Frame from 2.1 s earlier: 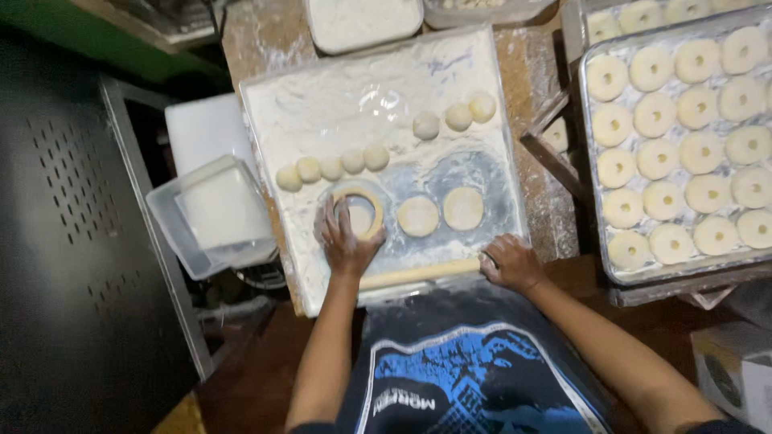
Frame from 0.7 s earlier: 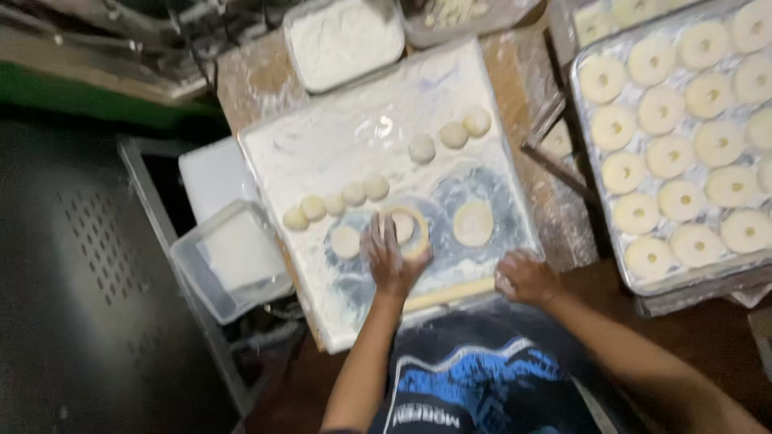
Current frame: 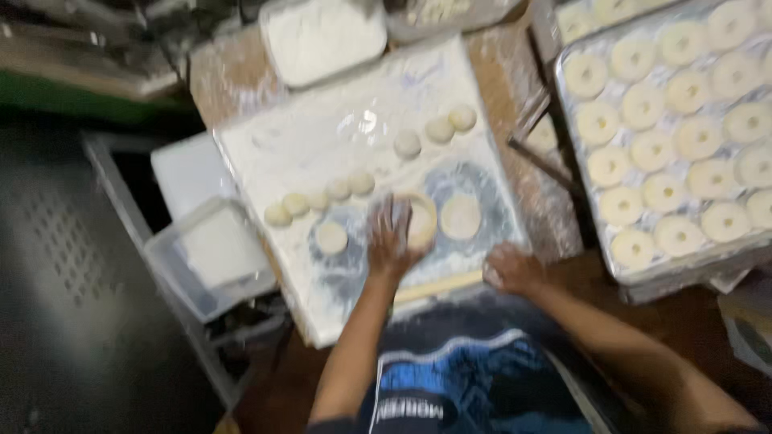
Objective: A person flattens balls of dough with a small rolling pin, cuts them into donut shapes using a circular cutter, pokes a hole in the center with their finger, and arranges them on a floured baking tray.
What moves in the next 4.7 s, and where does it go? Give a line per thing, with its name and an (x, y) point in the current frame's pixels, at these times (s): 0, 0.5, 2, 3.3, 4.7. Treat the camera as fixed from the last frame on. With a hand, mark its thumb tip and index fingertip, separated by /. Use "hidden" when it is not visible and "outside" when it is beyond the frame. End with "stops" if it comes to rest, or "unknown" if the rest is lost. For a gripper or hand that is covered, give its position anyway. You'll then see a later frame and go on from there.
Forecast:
beige ring cutter: (410, 221) (398, 244) (454, 211) (474, 214) (441, 205)
round dough disc: (416, 222) (400, 242) (381, 222) stops
round dough disc: (460, 217) (460, 217) (458, 211) (475, 214) (445, 202)
left hand: (434, 251)/(403, 219) (427, 248)/(394, 216) (475, 241)/(466, 194) (475, 242)/(472, 195) (466, 235)/(435, 201)
right hand: (485, 278)/(495, 282) (489, 279)/(494, 277) (486, 272)/(497, 273) (489, 275)/(490, 265) (489, 276)/(501, 274)

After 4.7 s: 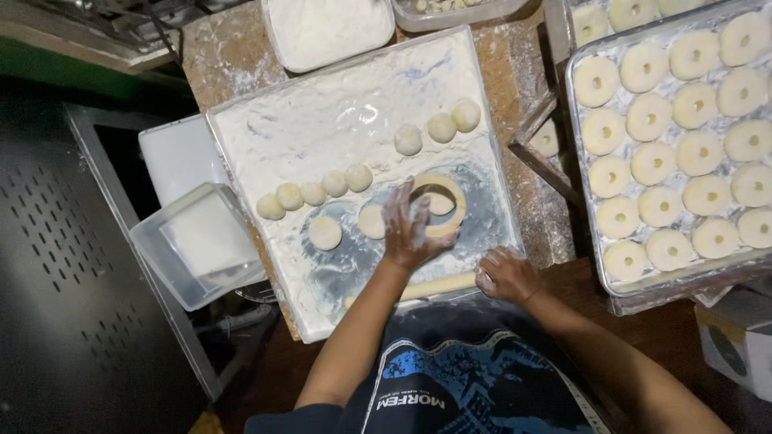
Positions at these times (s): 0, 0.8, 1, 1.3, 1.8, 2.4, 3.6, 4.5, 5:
beige ring cutter: (435, 205) (322, 297) stops
small metal hole cutter: hidden hidden hidden (420, 274) (433, 284) hidden (319, 237) (364, 230) (366, 230)
left hand: (459, 236)/(431, 201) (355, 315)/(337, 288) (356, 314)/(339, 283) (359, 313)/(343, 294) (354, 304)/(347, 289) (339, 266)/(352, 256) (324, 234)/(334, 234) (368, 230)/(378, 228) (373, 226)/(382, 226)
right hand: (477, 278)/(489, 276) (422, 305)/(426, 304) (415, 305)/(417, 303) (415, 294)/(417, 293) (439, 286)/(437, 285) (383, 271)/(378, 264) (467, 264)/(471, 260) (472, 264)/(477, 264) (472, 264)/(472, 259)

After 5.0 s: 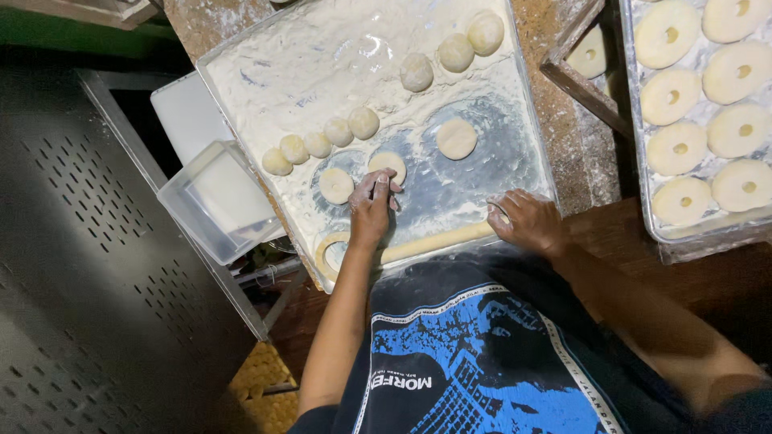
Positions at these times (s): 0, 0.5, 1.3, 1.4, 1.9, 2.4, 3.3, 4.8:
round dough disc: (386, 169) (386, 169) (386, 169) (386, 169) (386, 169) (386, 169) (392, 185) (480, 152)
round dough disc: (456, 139) (456, 139) (456, 139) (456, 139) (456, 139) (449, 140) (722, 123) outside
small metal hole cutter: (380, 184) hidden hidden hidden hidden (429, 207) (439, 215) (439, 215)
left hand: (383, 181)/(395, 180) (387, 181)/(401, 183) (462, 144)/(473, 148) (462, 143)/(473, 147) (468, 144)/(475, 145) (422, 201)/(424, 191) (394, 195)/(382, 198) (484, 163)/(480, 138)
right hand: (495, 215)/(496, 210) (497, 215)/(502, 214) (498, 213)/(509, 220) (499, 212)/(509, 220) (495, 208)/(503, 203) (455, 159)/(455, 136) (735, 132)/(726, 96) outside

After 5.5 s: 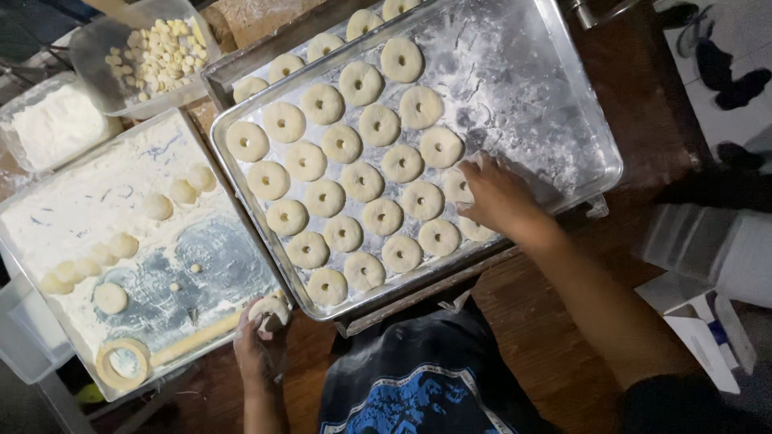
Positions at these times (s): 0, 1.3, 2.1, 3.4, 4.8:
round dough disc: (111, 298) (111, 298) (111, 298) (111, 299) (80, 330)
round dough disc: (268, 312) (313, 263) (489, 126) hidden hidden
round dough disc: (460, 186) (458, 209) stops
left hand: (262, 324)/(260, 304) (307, 272)/(304, 250) (410, 181)/(390, 147) (111, 312)/(98, 296) (63, 345)/(71, 321)
right hand: (459, 216)/(463, 175) (485, 242)/(484, 209) (497, 106)/(482, 106) (208, 287)/(199, 269) (112, 314)/(102, 300)

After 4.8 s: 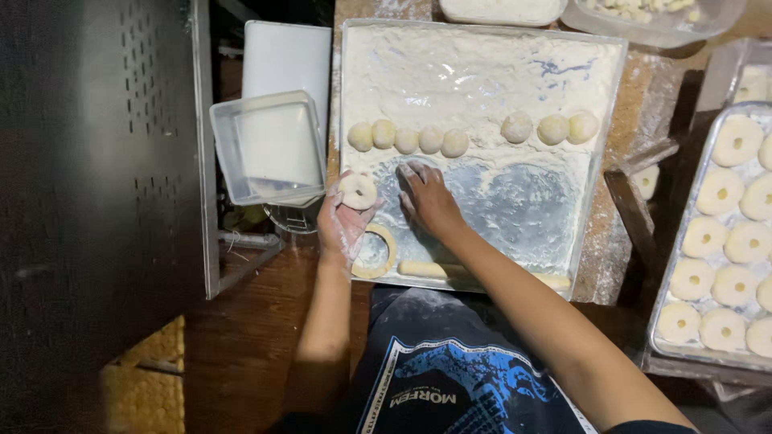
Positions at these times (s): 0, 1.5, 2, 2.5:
round dough disc: (357, 192) (656, 218) outside outside
left hand: (348, 200)/(354, 178) (628, 214)/(631, 191) outside (721, 293)/(709, 255)
right hand: (411, 202)/(408, 181) outside outside outside

